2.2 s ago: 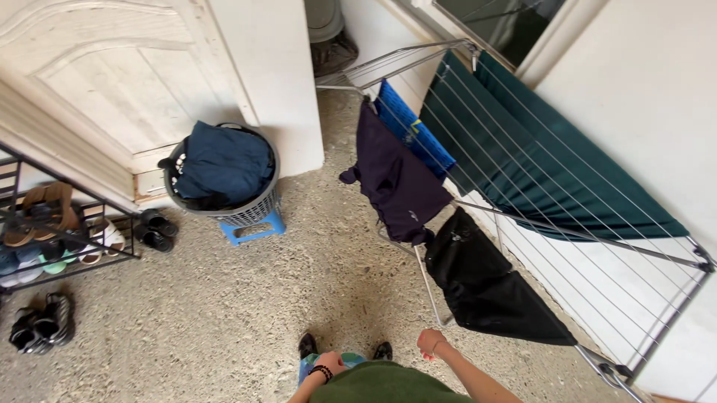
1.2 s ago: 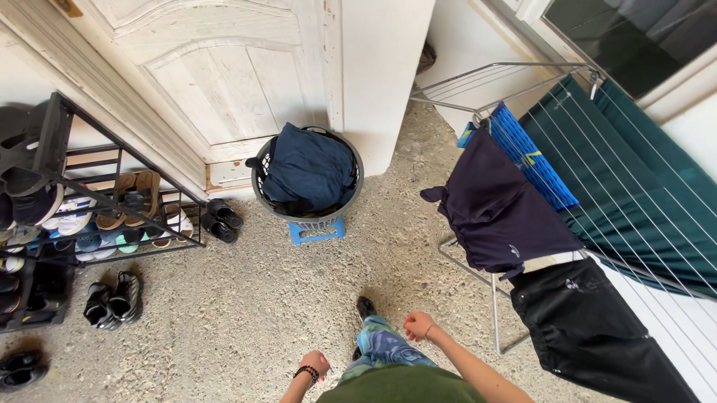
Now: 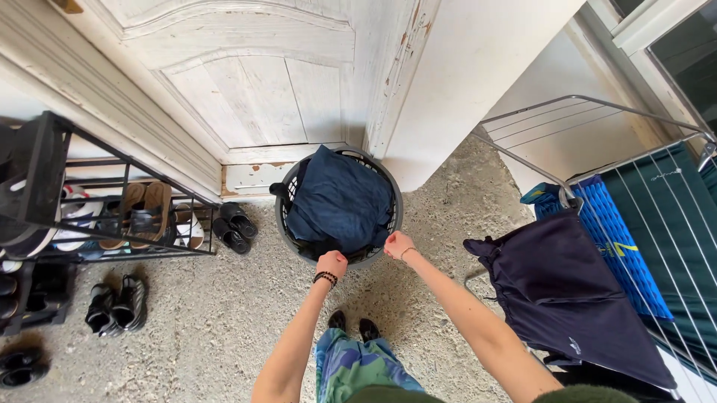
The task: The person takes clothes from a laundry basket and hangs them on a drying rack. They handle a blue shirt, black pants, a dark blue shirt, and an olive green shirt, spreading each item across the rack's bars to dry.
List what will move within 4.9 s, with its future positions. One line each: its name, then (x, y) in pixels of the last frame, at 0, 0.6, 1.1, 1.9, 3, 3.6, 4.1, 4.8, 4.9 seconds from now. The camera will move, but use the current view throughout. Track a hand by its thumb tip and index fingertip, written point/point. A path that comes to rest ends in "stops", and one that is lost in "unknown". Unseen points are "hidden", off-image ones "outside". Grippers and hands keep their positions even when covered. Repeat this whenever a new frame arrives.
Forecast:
dark blue shirt: (337, 199) (337, 199) (345, 183) (353, 188) (371, 186) (400, 155) (430, 173) (437, 201) (443, 204)
left hand: (341, 259)/(345, 263) (350, 228)/(351, 229) (357, 222)/(356, 222) (354, 226)/(354, 223) (347, 191)/(343, 185) (352, 190)/(359, 213) (367, 169)/(376, 159) (447, 168)/(456, 144) (451, 174)/(460, 158)
right hand: (386, 247)/(387, 243) (373, 226)/(378, 222) (366, 226)/(383, 217) (378, 195)/(392, 196) (362, 139)/(378, 130) (409, 89)/(421, 85) (482, 113)/(490, 104) (448, 121)/(448, 146) (447, 147)/(448, 150)

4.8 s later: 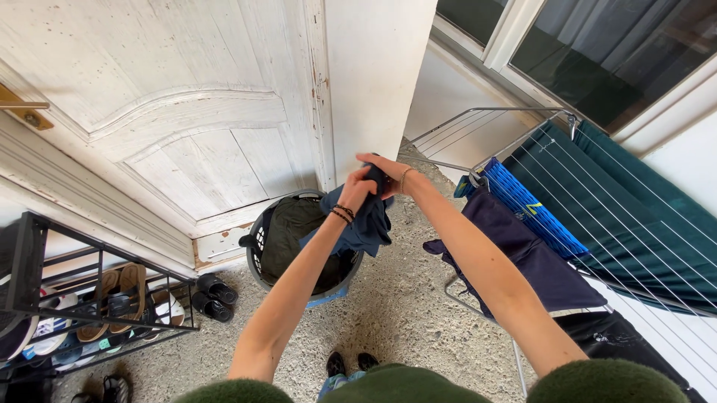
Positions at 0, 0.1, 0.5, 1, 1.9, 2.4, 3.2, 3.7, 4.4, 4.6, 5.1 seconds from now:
dark blue shirt: (364, 218) (373, 220) (373, 209) (376, 194) (456, 223) (479, 250) (544, 230) (579, 225) (610, 173) (618, 168) (661, 157)
left hand: (375, 191)/(379, 170) (382, 195)/(386, 180) (343, 194)/(348, 186) (345, 220)/(338, 227) (413, 197)/(413, 202) (523, 226)/(517, 201) (597, 194)/(537, 173) (623, 194)/(610, 187) (618, 131)/(616, 123) (623, 126)/(619, 114) (658, 108)/(657, 99)
right hand: (351, 152)/(367, 172) (365, 173)/(370, 176) (377, 171)/(380, 162) (395, 144)/(391, 127) (510, 155)/(510, 161) (502, 198)/(505, 191) (485, 294)/(536, 265) (504, 264)/(504, 255) (580, 231)/(578, 227) (600, 227)/(598, 223) (647, 213)/(647, 214)

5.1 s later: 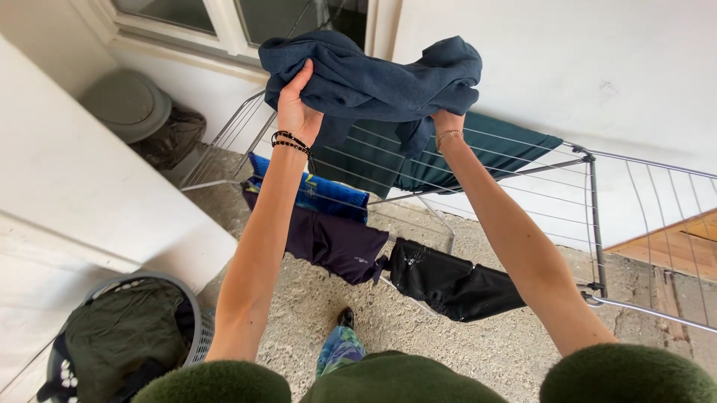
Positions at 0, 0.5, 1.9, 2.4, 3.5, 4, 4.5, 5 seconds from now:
dark blue shirt: (375, 87) (393, 73) (372, 116) (376, 135) (368, 141) (361, 158) (367, 130) (373, 130)
left hand: (310, 62)/(313, 51) (344, 33)/(346, 26) (366, 74)/(345, 76) (373, 103)/(350, 98) (374, 110)/(352, 99) (368, 125)/(353, 114) (383, 118)/(364, 101) (367, 124)/(367, 120)
right hand: (413, 130)/(420, 128) (426, 116)/(436, 115) (393, 165)/(404, 164) (393, 184)/(404, 181) (382, 159)/(381, 164) (380, 166)/(381, 171) (380, 143)/(372, 124) (378, 102)/(376, 110)

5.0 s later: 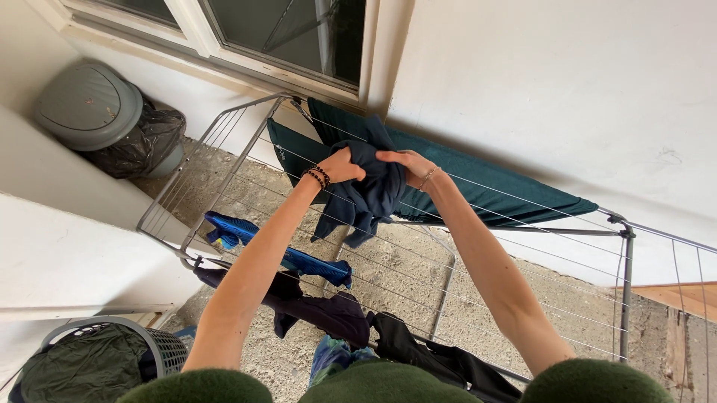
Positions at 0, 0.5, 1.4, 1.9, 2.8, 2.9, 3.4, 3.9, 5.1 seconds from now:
dark blue shirt: (367, 185) (370, 182) (374, 177) (372, 189) (378, 201) (376, 203) (376, 215) (370, 215) (362, 212)
left hand: (360, 177)/(360, 169) (341, 153)/(339, 142) (334, 149)/(334, 158) (344, 184)/(339, 173) (355, 188)/(354, 180) (354, 188)/(355, 178) (348, 196)/(353, 181) (336, 182)/(329, 182) (330, 185)/(322, 182)
right hand: (374, 157)/(372, 158) (387, 180)/(397, 158) (419, 163)/(418, 140) (394, 188)/(398, 170) (400, 219)/(395, 207) (398, 219)/(396, 207) (398, 216)/(415, 212) (427, 218)/(424, 221) (397, 218)/(400, 229)

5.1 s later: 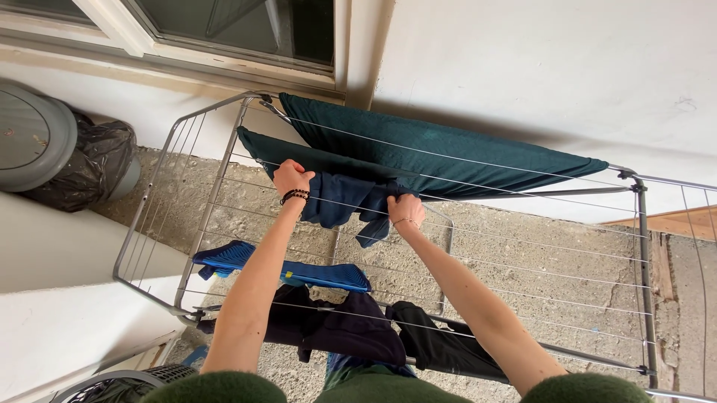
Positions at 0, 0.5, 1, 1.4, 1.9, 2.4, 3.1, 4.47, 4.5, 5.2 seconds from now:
dark blue shirt: (350, 198) (363, 196) (334, 188) (331, 192) (335, 185) (335, 187) (333, 185) (331, 195) stops
left hand: (312, 174)/(302, 172) (298, 168)/(297, 166) (228, 153)/(226, 151) (249, 149)/(234, 157) (228, 154)/(226, 156) (241, 153)/(233, 153) (238, 159)/(238, 154) (321, 376)/(330, 369) (327, 384)/(335, 375) outside
right hand: (388, 198)/(392, 209) (435, 181)/(434, 185) (432, 181)/(436, 185) (418, 196)/(425, 186) (422, 178)/(427, 172) (424, 192)/(428, 182) (419, 184)/(419, 183) (319, 308)/(313, 318) (317, 319)/(313, 330) (358, 387)/(358, 383)

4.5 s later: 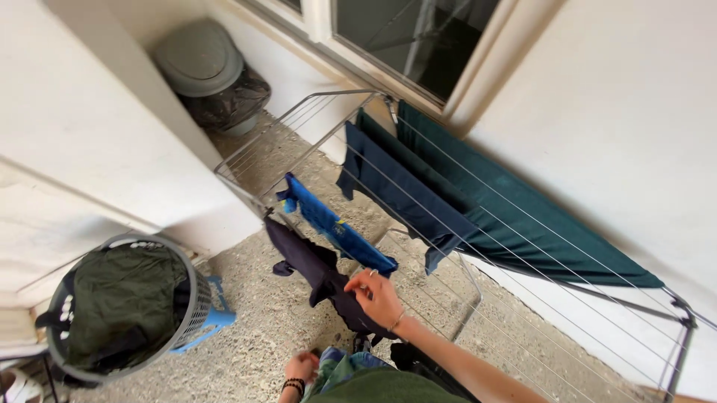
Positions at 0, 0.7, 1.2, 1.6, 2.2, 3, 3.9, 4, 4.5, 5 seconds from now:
olive green shirt: (121, 307) (121, 307) (121, 307) (121, 307) (121, 307) (137, 308) (125, 315) (119, 317) (100, 328) (86, 327)
left hand: (309, 366)/(319, 363) outside outside outside (174, 351)/(183, 350) (180, 307)/(177, 301) (176, 318)/(171, 310) (171, 319)/(161, 311) (137, 333)/(119, 324) (134, 328)/(115, 328)
right hand: (353, 286)/(346, 291) (332, 387)/(333, 385) outside (284, 385)/(283, 391) (199, 318)/(202, 312) (219, 286)/(209, 275) (183, 279)/(185, 275) (157, 276)/(160, 275) (63, 277)/(64, 274) outside

